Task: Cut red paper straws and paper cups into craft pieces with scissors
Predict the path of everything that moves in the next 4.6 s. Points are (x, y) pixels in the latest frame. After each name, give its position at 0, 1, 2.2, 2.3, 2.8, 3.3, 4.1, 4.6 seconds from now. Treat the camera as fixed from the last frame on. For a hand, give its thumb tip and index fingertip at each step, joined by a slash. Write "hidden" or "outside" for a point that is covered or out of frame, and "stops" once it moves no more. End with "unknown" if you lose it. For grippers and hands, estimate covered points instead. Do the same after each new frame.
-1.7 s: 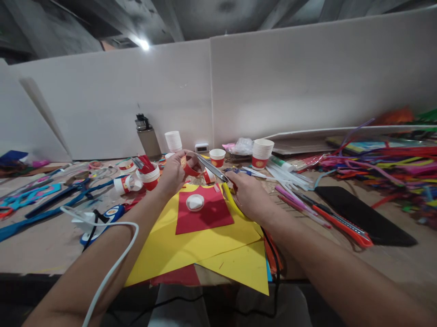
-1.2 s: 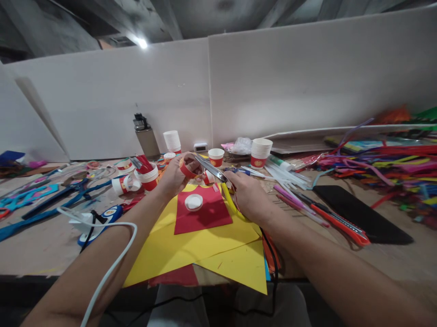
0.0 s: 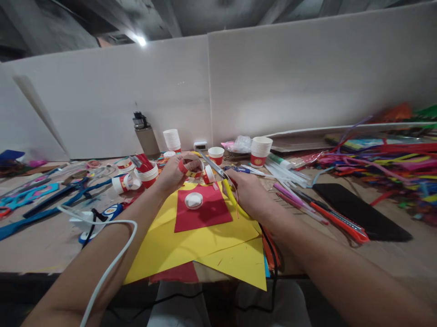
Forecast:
yellow and red handled scissors: (226, 178) (241, 169) (212, 209) (211, 207) (225, 178) stops
red paper cup ring: (189, 164) (213, 178) (184, 160) (185, 160) (195, 167) (197, 169) (194, 166) (192, 164)
left hand: (201, 163)/(201, 164) (213, 181)/(209, 185) (196, 158)/(191, 158) (195, 157)/(190, 157) (200, 158)/(196, 157) (204, 160)/(201, 161) (203, 159)/(201, 160) (201, 158)/(200, 156)
right hand: (223, 185)/(222, 181) (228, 177)/(229, 164) (218, 213)/(205, 195) (218, 213)/(205, 195) (220, 185)/(222, 182) (220, 187)/(220, 186) stops

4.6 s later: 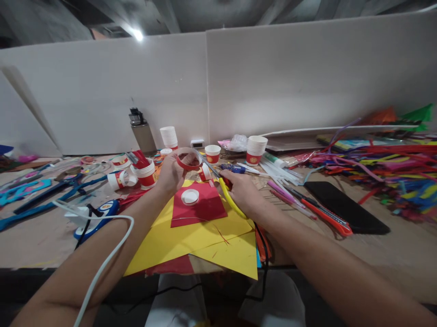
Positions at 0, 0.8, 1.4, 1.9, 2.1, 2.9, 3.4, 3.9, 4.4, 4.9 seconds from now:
left hand: (197, 155)/(196, 153) (202, 159)/(201, 162) (201, 161)/(200, 161) (199, 159)/(197, 162) (195, 156)/(195, 157) (197, 158)/(196, 160) (202, 161)/(198, 161) (198, 158)/(196, 160) (204, 161)/(200, 162) (201, 163)/(199, 166)

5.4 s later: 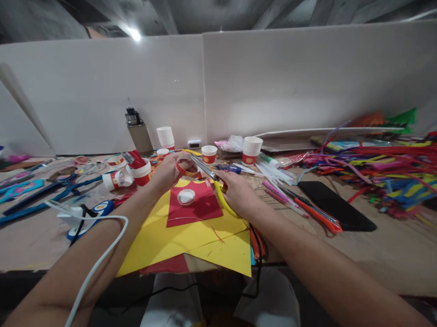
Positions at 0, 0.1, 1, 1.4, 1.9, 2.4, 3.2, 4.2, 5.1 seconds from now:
yellow and red handled scissors: (214, 177) (214, 178) (214, 178) (215, 178) (215, 178) (214, 178) (225, 171) (229, 172) (265, 195)
red paper cup ring: (186, 166) (186, 166) (185, 165) (184, 163) (186, 165) (184, 164) (203, 172) (184, 166) (181, 165)
left hand: (197, 161)/(194, 163) (196, 161)/(193, 163) (196, 161)/(194, 162) (194, 159)/(192, 164) (196, 160)/(194, 161) (195, 160)/(192, 162) (201, 173)/(204, 167) (187, 163)/(181, 162) (183, 164)/(180, 164)
right hand: (217, 186)/(213, 175) (217, 186)/(212, 176) (215, 186)/(212, 177) (215, 186)/(211, 177) (216, 186)/(213, 178) (216, 186)/(211, 179) (215, 171)/(217, 180) (220, 175)/(225, 183) (247, 188)/(247, 186)

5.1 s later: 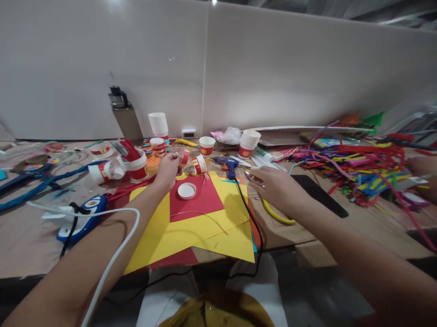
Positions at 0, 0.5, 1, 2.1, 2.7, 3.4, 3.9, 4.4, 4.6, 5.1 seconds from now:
red paper cup ring: (182, 158) (183, 162) (183, 161) (179, 172) (179, 173) hidden hidden hidden hidden hidden
white paper cup base: (186, 190) (186, 190) (186, 190) (188, 187) (198, 168) (202, 165) (203, 165) (208, 168) (204, 164) (199, 161)
left hand: (184, 157)/(180, 157) (183, 159)/(181, 162) (185, 159)/(181, 162) (180, 161)/(176, 164) (184, 146)/(184, 155) (202, 162)/(199, 156) (205, 165)/(204, 160) (211, 176)/(212, 159) (205, 168)/(206, 155) (203, 171)/(197, 154)
right hand: (249, 183)/(248, 180) (203, 180)/(201, 182) (209, 215)/(211, 215) (197, 190)/(196, 192) (209, 174)/(206, 176) (206, 168)/(209, 166) (210, 166)/(210, 168) (211, 167)/(214, 178) (217, 164)/(216, 175) (273, 196)/(275, 190)

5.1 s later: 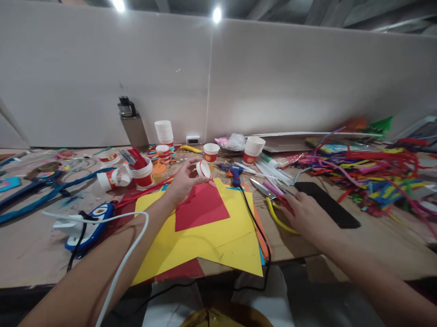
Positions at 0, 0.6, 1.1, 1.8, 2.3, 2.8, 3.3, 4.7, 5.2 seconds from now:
yellow and red handled scissors: (274, 197) (282, 191) (229, 167) (226, 180) stops
left hand: (208, 180)/(202, 162) (205, 176)/(196, 159) (209, 176)/(201, 159) (216, 180)/(203, 161) (213, 178)/(204, 159) (213, 180)/(206, 160) (210, 174)/(207, 159) (207, 173)/(213, 166) (202, 169)/(210, 170)
right hand: (280, 206)/(281, 199) (286, 198)/(286, 187) (231, 180)/(227, 161) (227, 189)/(224, 174) (228, 186)/(225, 175) stops

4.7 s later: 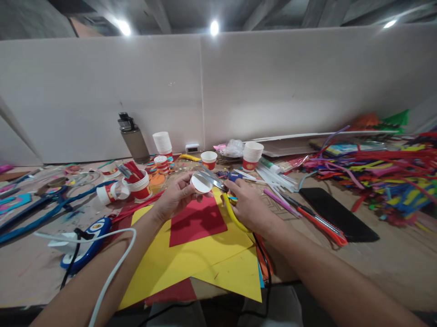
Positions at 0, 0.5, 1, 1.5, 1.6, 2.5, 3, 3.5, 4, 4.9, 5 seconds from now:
left hand: (196, 186)/(204, 177) (191, 181)/(202, 181) (191, 183)/(204, 182) (191, 179)/(199, 179) (192, 179)/(199, 181) (191, 180)/(201, 175) (186, 177)/(200, 176) (187, 173)/(201, 178) (186, 172)/(199, 174) (188, 174)/(199, 176) (190, 176)/(199, 179)

